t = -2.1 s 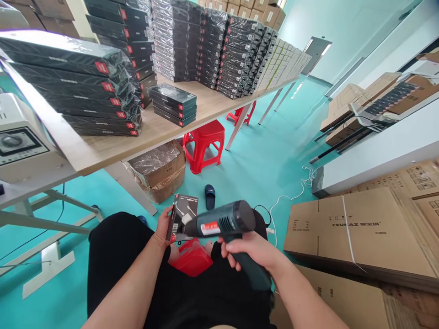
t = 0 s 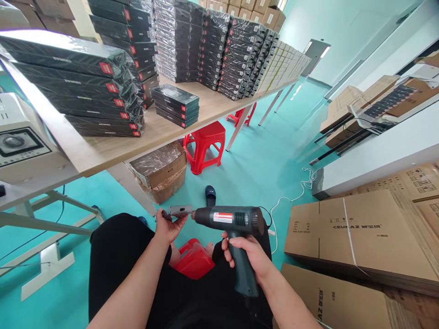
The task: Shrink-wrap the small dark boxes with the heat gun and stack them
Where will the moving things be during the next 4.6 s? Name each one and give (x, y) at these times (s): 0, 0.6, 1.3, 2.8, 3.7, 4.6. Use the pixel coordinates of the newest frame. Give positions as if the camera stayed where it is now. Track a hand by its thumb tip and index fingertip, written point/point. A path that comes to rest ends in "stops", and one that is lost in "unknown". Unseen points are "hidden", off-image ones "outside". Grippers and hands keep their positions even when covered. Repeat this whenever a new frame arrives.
right hand: (232, 240)/(224, 236) (232, 228)/(226, 227) (247, 232)/(238, 230) (242, 250)/(232, 244) (236, 231)/(228, 228) (234, 239)/(226, 235)

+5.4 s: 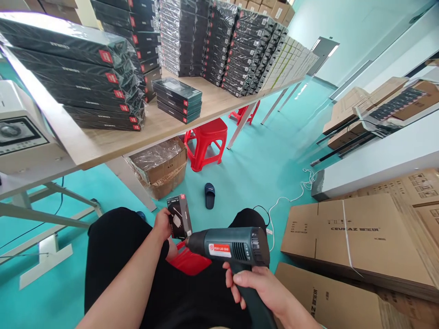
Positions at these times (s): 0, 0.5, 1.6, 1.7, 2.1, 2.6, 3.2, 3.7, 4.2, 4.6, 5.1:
left hand: (173, 211)/(176, 209) (176, 216)/(178, 210) (179, 219)/(181, 214) unknown
right hand: (232, 273)/(223, 265) (244, 255)/(235, 249) (241, 239)/(233, 233) (236, 252)/(226, 244) (241, 279)/(230, 271) (260, 242)/(250, 238) (254, 240)/(245, 237) (237, 244)/(228, 239) (227, 244)/(220, 240) (227, 241)/(221, 238) (239, 237)/(233, 234)

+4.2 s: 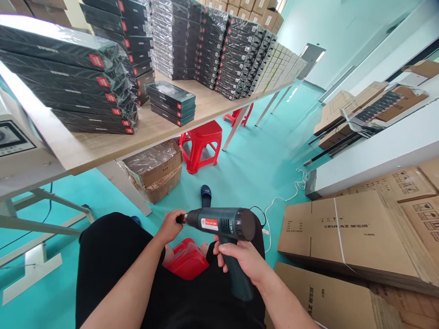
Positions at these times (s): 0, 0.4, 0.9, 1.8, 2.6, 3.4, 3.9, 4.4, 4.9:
left hand: (184, 226)/(190, 218) (183, 226)/(190, 217) (180, 222)/(187, 214) (180, 223)/(187, 214) (181, 222)/(187, 214) (176, 221)/(178, 218) (172, 216)/(176, 215) (170, 214)/(173, 214) unknown
right hand: (226, 246)/(219, 243) (226, 243)/(220, 240) (237, 239)/(232, 237) (225, 244)/(219, 240) (227, 243)/(222, 241) (242, 240)/(233, 235) (224, 241)/(217, 237) (234, 264)/(226, 259) (229, 236)/(222, 233)

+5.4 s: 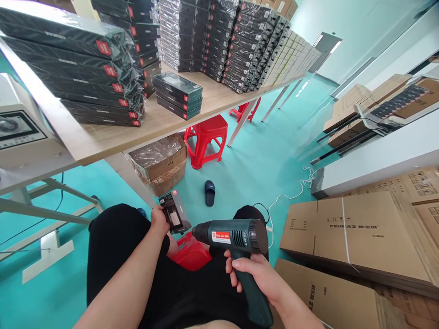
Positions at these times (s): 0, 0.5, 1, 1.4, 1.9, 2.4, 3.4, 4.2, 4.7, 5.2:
left hand: (165, 207)/(168, 204) (165, 207)/(169, 205) (173, 200)/(186, 204) (177, 201)/(188, 204) (179, 201)/(189, 204) (165, 201)/(172, 206) (167, 202)/(174, 200) (167, 206)/(169, 202) (178, 201)/(192, 205) (176, 200)/(190, 203)
right hand: (234, 262)/(225, 256) (228, 259)/(220, 253) (249, 258)/(239, 254) (225, 227)/(217, 223) (232, 219)/(226, 217) (226, 244)/(218, 239) (239, 236)/(231, 232) (238, 252)/(230, 244) (228, 216)/(222, 212) (230, 220)/(225, 217)

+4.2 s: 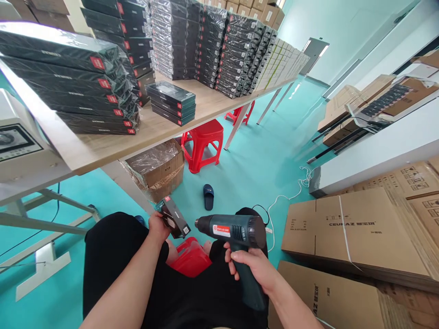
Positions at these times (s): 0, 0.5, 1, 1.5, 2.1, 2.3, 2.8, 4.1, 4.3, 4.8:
left hand: (165, 212)/(168, 208) (175, 207)/(190, 210) (174, 206)/(188, 208) (164, 207)/(169, 211) (161, 207)/(168, 211) (162, 208)/(168, 211) stops
right hand: (236, 255)/(228, 248) (225, 219)/(219, 216) (227, 223)/(222, 220) (227, 245)/(219, 242) (233, 250)/(225, 247) (231, 240)/(223, 237) (224, 239)/(219, 235) (224, 238)/(218, 234) (222, 238)/(217, 234) (236, 234)/(230, 233)

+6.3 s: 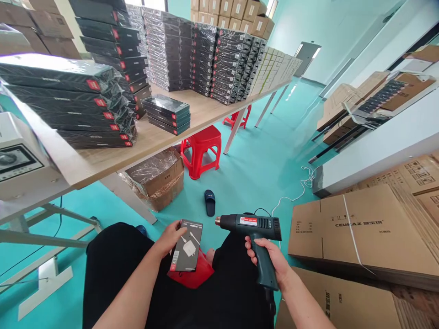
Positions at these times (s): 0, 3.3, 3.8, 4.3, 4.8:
left hand: (185, 227)/(185, 221) (188, 211)/(187, 206) (199, 234)/(197, 227) (198, 235)/(195, 229) (196, 238)/(193, 230)
right hand: (255, 240)/(248, 239) (238, 220)/(233, 225) (260, 245)/(250, 242) (252, 243)/(244, 241) (244, 243)/(236, 241)

